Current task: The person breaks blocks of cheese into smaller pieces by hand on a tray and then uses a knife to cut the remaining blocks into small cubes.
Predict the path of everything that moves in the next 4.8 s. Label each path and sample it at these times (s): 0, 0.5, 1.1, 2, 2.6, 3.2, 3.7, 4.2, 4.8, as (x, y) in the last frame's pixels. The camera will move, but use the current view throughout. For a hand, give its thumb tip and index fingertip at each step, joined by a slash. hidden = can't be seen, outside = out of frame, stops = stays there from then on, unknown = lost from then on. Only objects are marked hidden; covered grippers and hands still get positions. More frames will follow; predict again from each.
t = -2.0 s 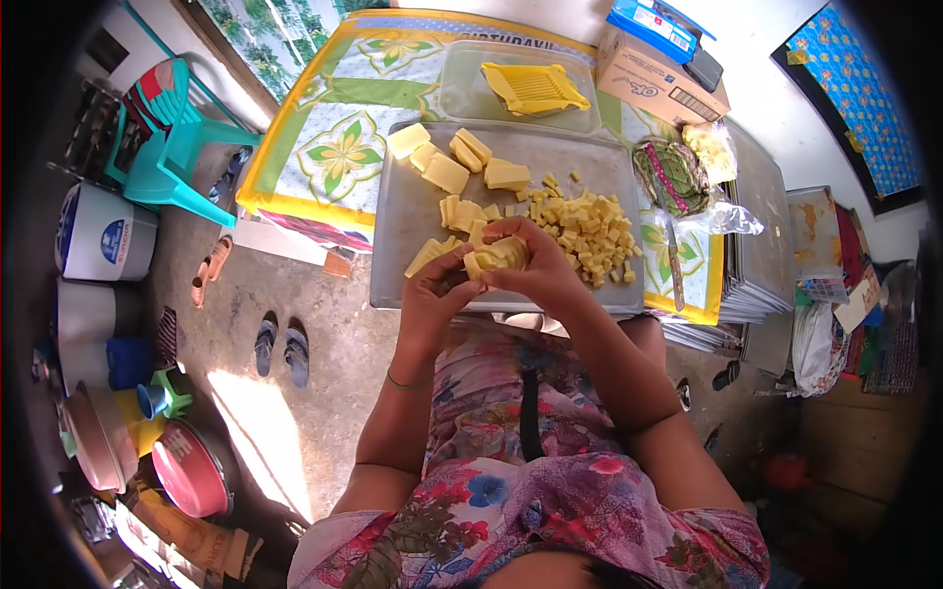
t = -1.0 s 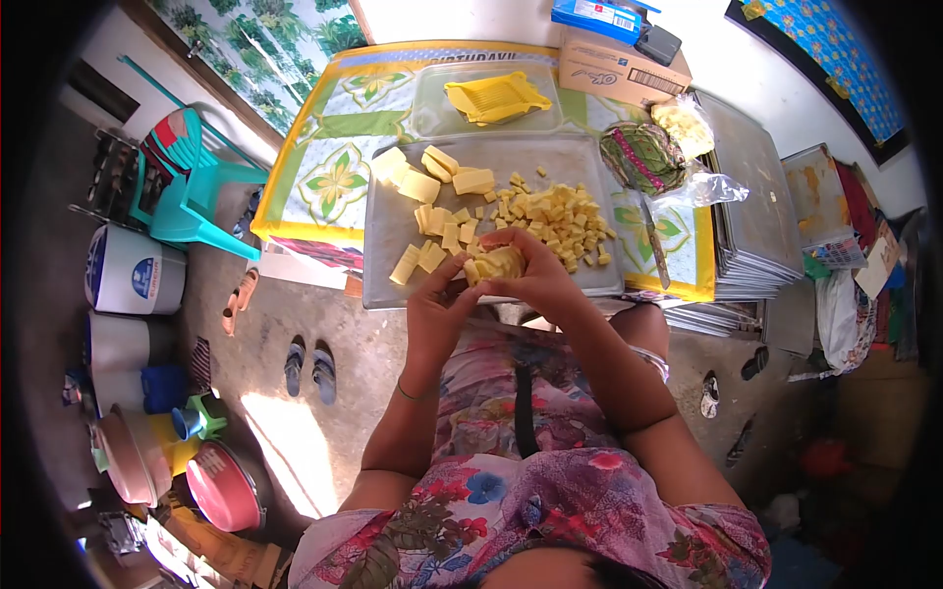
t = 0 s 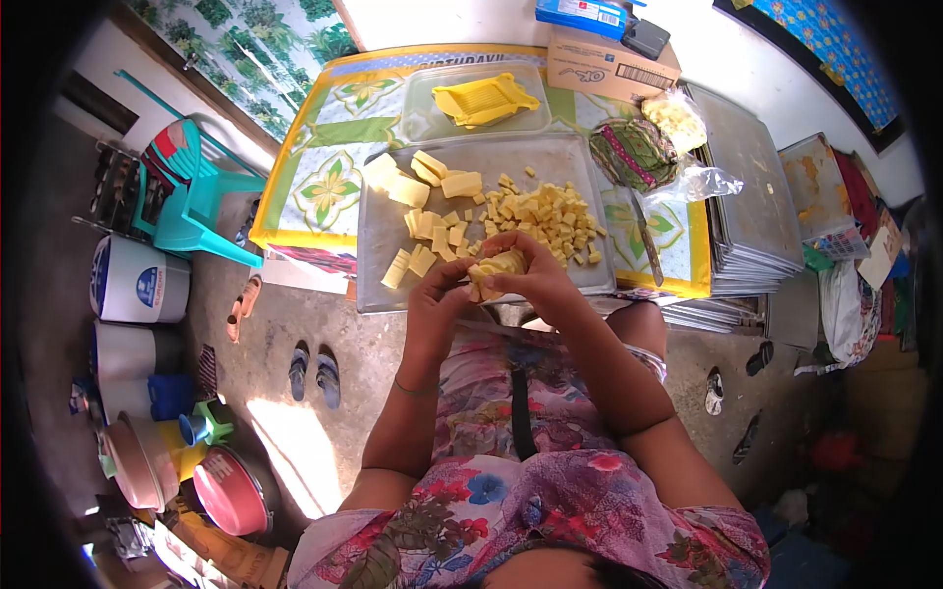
stack of sliced yellow cheese: (497, 271) (495, 275) (497, 277) (496, 277) (495, 283) (463, 269) (403, 225) (393, 239) (447, 231)
left hand: (470, 289)/(470, 263) (472, 288)/(472, 269) (464, 288)/(471, 276) (473, 291)/(473, 271) (463, 293)/(475, 272) (437, 268)/(448, 256) (387, 227)/(389, 218) (369, 240)/(366, 222) (431, 231)/(433, 221)
right hand: (487, 283)/(489, 247) (485, 287)/(487, 253) (483, 287)/(487, 257) (483, 285)/(488, 254) (487, 283)/(488, 252) (461, 260)/(462, 239) (399, 228)/(404, 204) (394, 252)/(381, 224) (462, 225)/(461, 204)

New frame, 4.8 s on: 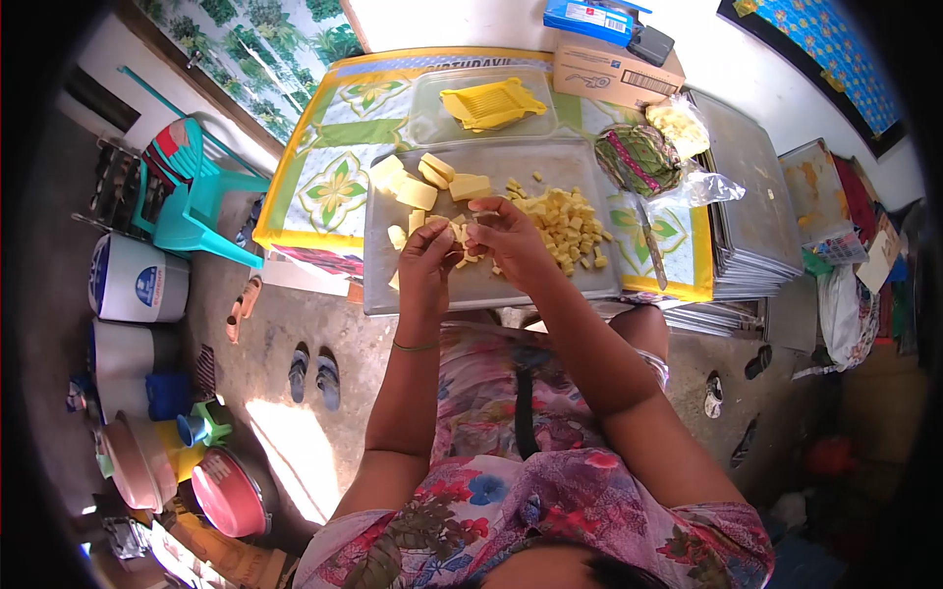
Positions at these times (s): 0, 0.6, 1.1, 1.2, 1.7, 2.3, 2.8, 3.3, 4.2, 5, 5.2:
stack of sliced yellow cheese: (458, 234) (509, 243) (519, 243) (516, 238) hidden hidden hidden hidden hidden hidden hidden
small yellow cheese piece: (396, 237) (396, 237) (396, 237) (396, 237) (401, 238) (406, 240) (444, 241) (494, 244) (501, 248) hidden hidden
yellow cheese chunk: hidden hidden hidden hidden hidden hidden hidden (436, 245) (436, 245) (413, 241) (413, 239)
left hand: (443, 234)/(444, 224) (491, 243)/(492, 237) (512, 249)/(508, 239) (507, 243)/(506, 233) (428, 261)/(424, 231) (412, 249)/(402, 230) (493, 266)/(485, 257) (504, 256)/(507, 240) (511, 250)/(518, 238) (418, 248)/(407, 226) (411, 243)/(403, 229)
right hand: (475, 228)/(473, 207) (525, 241)/(521, 225) (528, 233)/(526, 231) (527, 222)/(519, 225) (507, 231)/(506, 219) (491, 249)/(489, 234) (494, 260)/(487, 240) (536, 245)/(524, 228) (530, 252)/(523, 237) (518, 226)/(513, 208) (514, 233)/(508, 219)

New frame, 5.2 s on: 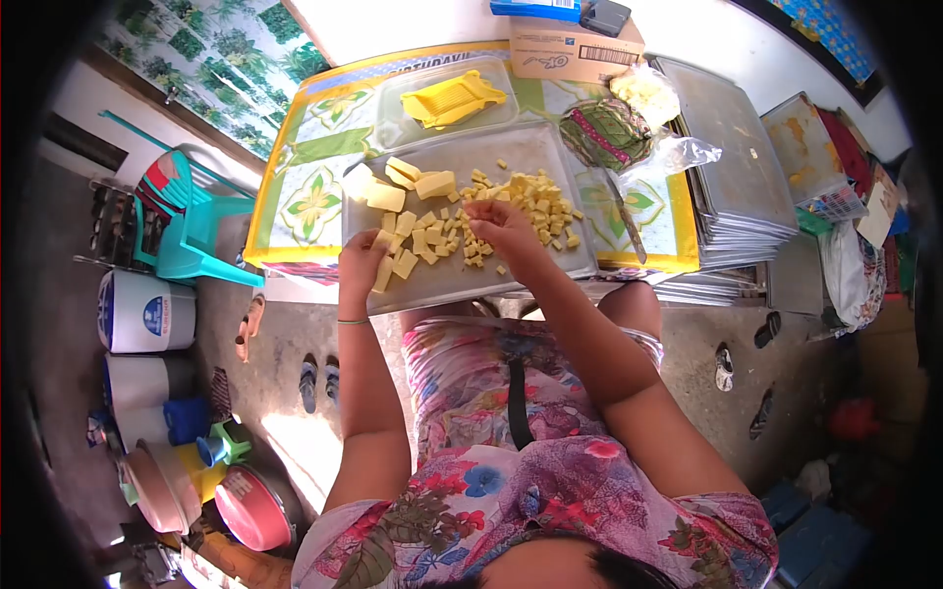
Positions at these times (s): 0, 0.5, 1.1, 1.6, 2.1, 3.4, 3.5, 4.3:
yellow cheese chunk: (386, 241) (388, 241) (371, 236) (385, 233) (452, 234) (474, 235) stops
left hand: (383, 246)/(375, 233) (384, 238)/(381, 230) (367, 232)/(370, 224) (381, 228)/(380, 219) (452, 245)/(449, 220) (469, 244)/(464, 223) stops
right hand: (472, 223)/(467, 210) (457, 234)/(452, 219) (402, 274)/(384, 239) (405, 245)/(398, 208) (469, 237)/(463, 215) (492, 227)/(487, 220) (483, 241)/(486, 226) (486, 234)/(479, 224)

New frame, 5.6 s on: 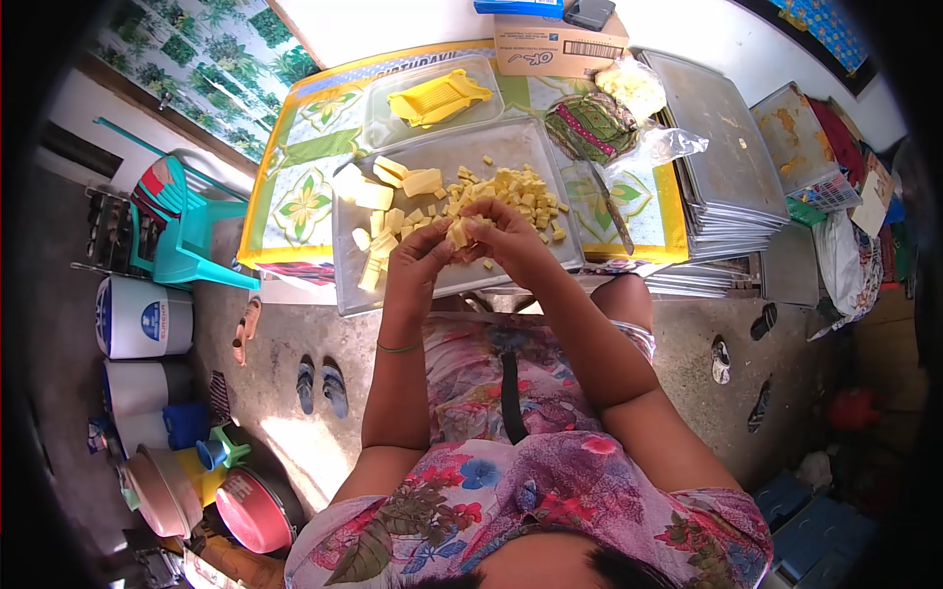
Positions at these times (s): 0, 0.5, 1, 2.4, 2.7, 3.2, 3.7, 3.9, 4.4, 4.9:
yellow cheese chunk: (461, 233) (463, 235) (458, 230) (463, 230) (464, 224) (469, 204) hidden hidden hidden hidden
sliced yellow cheese block: (383, 247) (383, 247) (383, 247) (383, 247) (383, 247) (383, 247) (383, 247) (383, 247) (399, 242) (418, 235)
left hand: (450, 244)/(451, 223) (450, 247)/(456, 228) (451, 241)/(446, 223) (447, 235)/(441, 224) (449, 229)/(444, 220) (463, 210)/(453, 198) (451, 202)/(448, 191) (445, 204)/(446, 195) (394, 243)/(376, 224) (426, 247)/(408, 223)
right hand: (468, 229)/(465, 213) (470, 231)/(464, 215) (461, 238)/(460, 226) (459, 243)/(461, 220) (460, 231)/(462, 215) (467, 211)/(471, 198) (458, 202)/(463, 194) (456, 189)/(461, 180) (454, 213)/(455, 202) (420, 240)/(411, 212)

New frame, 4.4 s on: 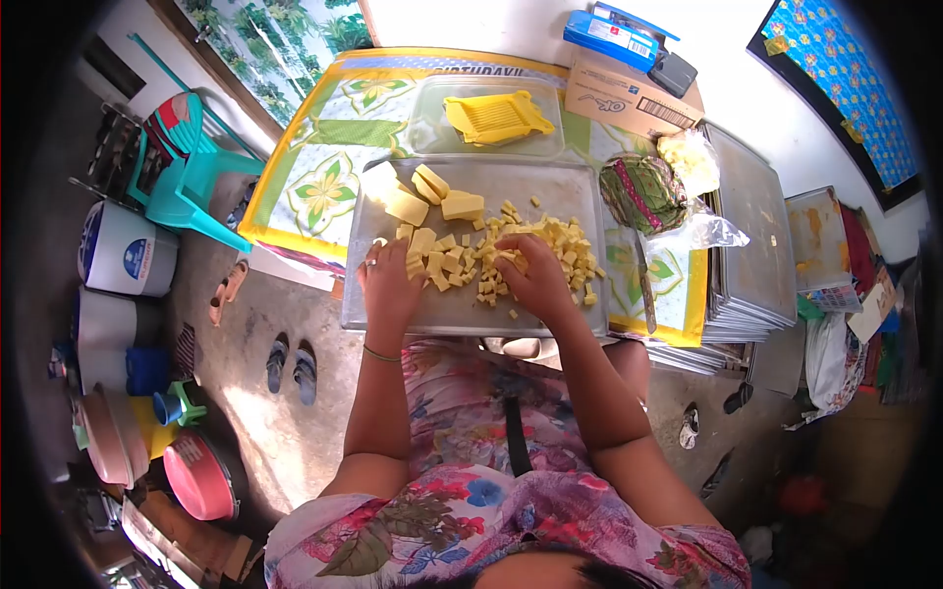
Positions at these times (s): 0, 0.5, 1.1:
sliced yellow cheese block: (429, 271) (456, 274) (484, 285)
left hand: (422, 269)/(407, 243) (466, 293)/(450, 260) (487, 309)/(479, 273)
right hand: (501, 261)/(504, 247) (468, 291)/(463, 255) (498, 298)/(498, 265)

